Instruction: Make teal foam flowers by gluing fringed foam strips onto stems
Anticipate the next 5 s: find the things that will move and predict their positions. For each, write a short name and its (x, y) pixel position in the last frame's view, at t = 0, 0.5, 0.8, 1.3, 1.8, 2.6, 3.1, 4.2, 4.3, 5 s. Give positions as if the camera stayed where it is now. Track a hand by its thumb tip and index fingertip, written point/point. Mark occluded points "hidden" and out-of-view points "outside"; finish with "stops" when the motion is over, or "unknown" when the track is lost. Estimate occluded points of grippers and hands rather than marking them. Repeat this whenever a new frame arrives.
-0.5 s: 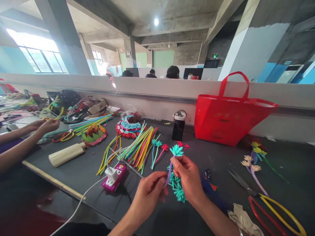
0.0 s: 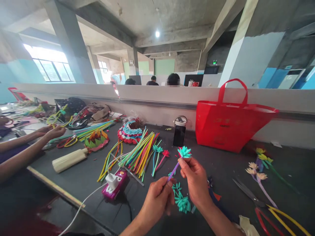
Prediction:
teal flower with purple stem: (178, 163) (178, 164) (180, 162) (167, 154) (164, 150) (161, 151) (163, 153) hidden hidden hidden
bunch of teal and red flowers: (158, 157) (158, 157) (158, 157) (158, 157) (158, 157) (158, 157) (160, 156) (159, 144) (156, 143) (174, 153)
left hand: (174, 180)/(176, 186) (176, 182)/(178, 184) (177, 180)/(179, 185) (158, 161)/(156, 169) (157, 158)/(157, 166) (156, 160)/(157, 166) (159, 165)/(158, 168) (157, 153)/(158, 154) (158, 152)/(158, 154) (168, 163)/(171, 166)
right hand: (179, 159)/(180, 164) (180, 159)/(181, 163) (181, 157)/(181, 161) (166, 170)/(165, 168) (160, 179)/(158, 179) (161, 180)/(158, 180) (160, 180)/(157, 180) (160, 181)/(157, 184) (161, 180)/(158, 182) (170, 161)/(169, 159)

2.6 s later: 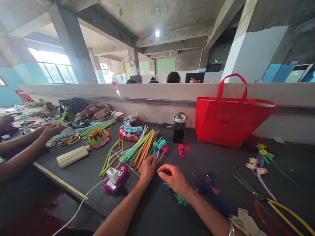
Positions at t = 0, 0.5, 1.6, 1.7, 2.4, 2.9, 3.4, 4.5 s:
teal flower with purple stem: (160, 147) (162, 149) hidden hidden hidden hidden hidden (166, 143)
bunch of teal and red flowers: (158, 151) (159, 152) (157, 140) (155, 138) (171, 146) (169, 147) (169, 147) (168, 144)
left hand: (155, 156)/(157, 162) (159, 160)/(158, 164) (157, 149)/(157, 150) (157, 148)/(157, 150) (167, 158)/(170, 161) (168, 157)/(173, 161) (166, 157)/(170, 161) (166, 155)/(170, 158)
right hand: (159, 174)/(156, 174) (159, 174)/(156, 175) (159, 176)/(156, 178) (159, 174)/(157, 176) (169, 155)/(168, 155) (169, 156)/(169, 158) (168, 157)/(169, 159) (169, 155)/(170, 161)

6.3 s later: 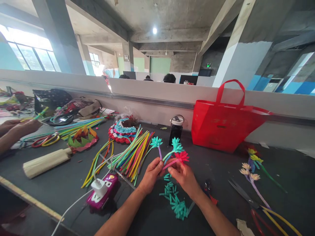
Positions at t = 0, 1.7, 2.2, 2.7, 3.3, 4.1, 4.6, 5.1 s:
teal flower with purple stem: hidden (155, 146) (157, 147) (159, 147) (159, 146) (149, 146) (144, 144) hidden
bunch of teal and red flowers: (170, 155) (167, 152) (163, 151) (168, 157) (171, 158) (165, 156) (156, 148) (153, 146)

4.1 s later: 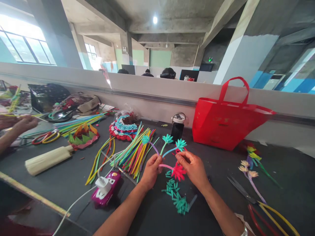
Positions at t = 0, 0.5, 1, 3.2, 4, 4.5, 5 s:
bunch of teal and red flowers: (167, 154) (158, 146) (155, 145) (164, 152) stops
left hand: (161, 156)/(163, 161) (157, 153)/(157, 157) (159, 152)/(157, 155) unknown
right hand: (177, 155)/(176, 159) (211, 163)/(213, 177) (196, 200)/(192, 202) (181, 223)/(187, 235) (181, 224)/(187, 235) stops

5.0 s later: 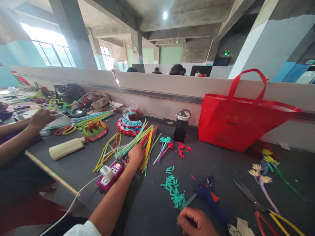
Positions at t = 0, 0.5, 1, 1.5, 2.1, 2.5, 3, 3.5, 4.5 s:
long green stem: hidden hidden hidden (141, 139) (141, 132) (149, 134) (203, 157) (188, 175) (182, 149)
left hand: (144, 151)/(142, 147) (144, 150)/(141, 147) (142, 148)/(143, 150) (142, 146)/(144, 146) (141, 140)/(141, 142) (149, 138)/(148, 140) (186, 160)/(186, 163) (204, 169)/(201, 173) (186, 140)/(190, 141)
right hand: (176, 219)/(181, 230) (175, 220)/(181, 231) (175, 220)/(182, 231) (176, 220)/(181, 230) (177, 220)/(182, 230) (177, 219)/(181, 228) (210, 181)/(204, 168) (213, 164)/(209, 160) (196, 153)/(192, 151)

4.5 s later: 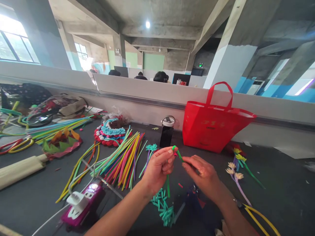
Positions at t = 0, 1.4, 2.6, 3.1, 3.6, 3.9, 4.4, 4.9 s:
long green stem: (170, 161) (175, 166) (170, 171) (171, 171) (182, 164) (181, 163) (170, 170) (161, 170)
left hand: (174, 152)/(177, 152) (181, 162)/(186, 161) (183, 164)/(180, 166) (184, 164)/(180, 167) (185, 161)/(180, 167) (185, 161)/(179, 167) (185, 168)/(185, 171) (184, 176)/(184, 179)
right hand: (184, 163)/(180, 161) (188, 163)/(184, 163) (184, 168)/(180, 164) (185, 168)/(182, 165) (185, 165)/(183, 164) (185, 164)/(183, 164) (188, 163)/(185, 164) (190, 169)/(187, 172)

